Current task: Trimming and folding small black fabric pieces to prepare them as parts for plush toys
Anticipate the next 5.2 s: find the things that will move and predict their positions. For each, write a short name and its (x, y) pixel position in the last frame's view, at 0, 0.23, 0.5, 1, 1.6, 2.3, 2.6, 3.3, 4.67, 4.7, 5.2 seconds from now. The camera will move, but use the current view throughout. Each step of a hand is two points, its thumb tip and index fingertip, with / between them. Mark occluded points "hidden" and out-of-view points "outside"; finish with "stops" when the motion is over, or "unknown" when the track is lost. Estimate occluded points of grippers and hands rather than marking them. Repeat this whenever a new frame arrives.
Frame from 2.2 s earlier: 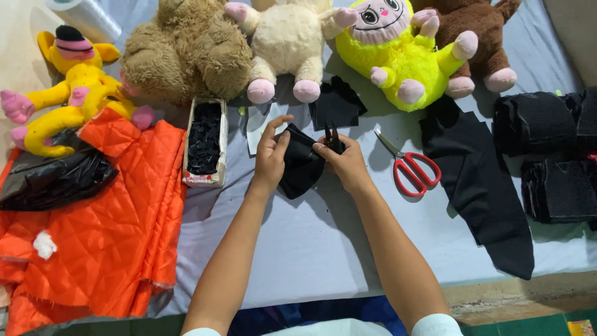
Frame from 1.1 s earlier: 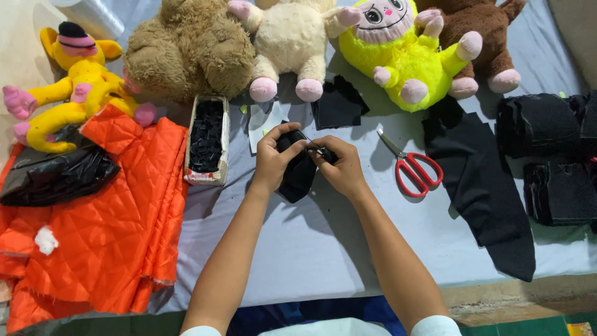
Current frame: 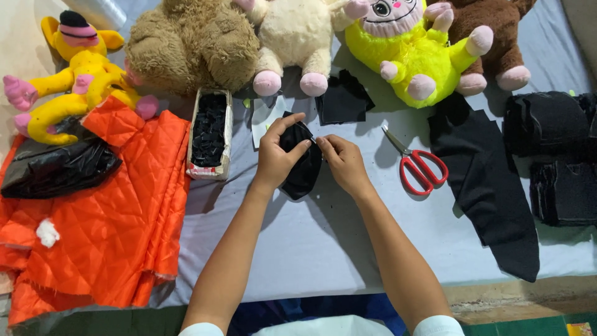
left hand: (308, 141)/(302, 113) (310, 142)/(304, 114) (310, 142)/(304, 115) (312, 144)/(306, 116) (309, 142)/(303, 113) (312, 141)/(306, 110) (318, 144)/(314, 114) (318, 145)/(315, 116) (320, 148)/(317, 118) stops
right hand: (323, 137)/(315, 149) (324, 137)/(316, 149) (323, 137)/(316, 150) (322, 136)/(317, 152) (322, 135)/(322, 156) (328, 136)/(324, 151) (331, 135)/(328, 156) (329, 139)/(324, 156) (327, 138)/(328, 161) (327, 138)/(329, 162) (329, 138)/(324, 157)

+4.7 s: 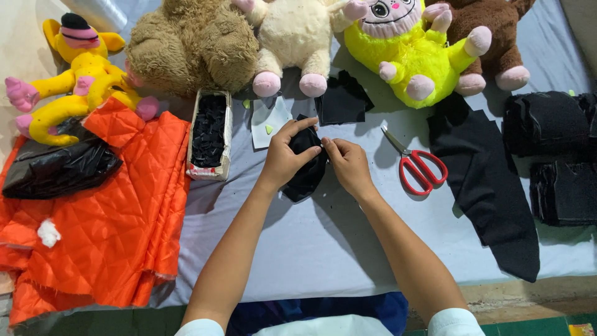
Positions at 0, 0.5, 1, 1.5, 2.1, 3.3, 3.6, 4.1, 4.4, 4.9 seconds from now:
black thread snips: (323, 146) (324, 146) (324, 145) (343, 139) (348, 136) (330, 154) (328, 152) (325, 150) stops
left hand: (320, 147)/(316, 117) (321, 150)/(319, 119) (321, 150)/(317, 118) (327, 162)/(334, 131) (309, 135)/(311, 134) (317, 146)/(303, 114) (316, 145)/(303, 112) stops
right hand: (327, 138)/(328, 161) (328, 137)/(324, 157) (329, 137)/(329, 160) (324, 146)/(325, 139) (329, 138)/(330, 140) (331, 136)/(325, 161) (332, 137)/(325, 161) (329, 139)/(322, 160) stops

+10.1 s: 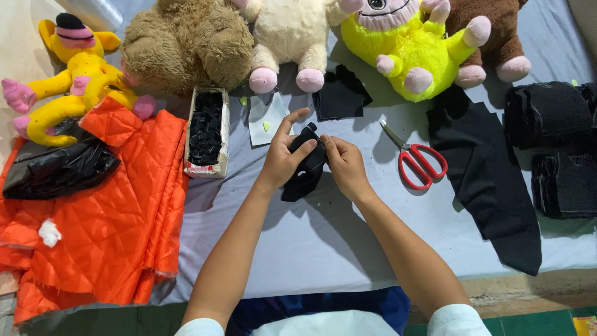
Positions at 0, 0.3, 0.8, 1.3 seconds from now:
black thread snips: (323, 146) (322, 146) (334, 141) (358, 131)
left hand: (312, 142)/(306, 111) (308, 138)/(301, 106) (312, 146)/(314, 115) (317, 143)/(322, 128)
right hand: (326, 136)/(324, 162) (326, 134)/(318, 157) (320, 142)/(315, 138) (335, 130)/(333, 130)

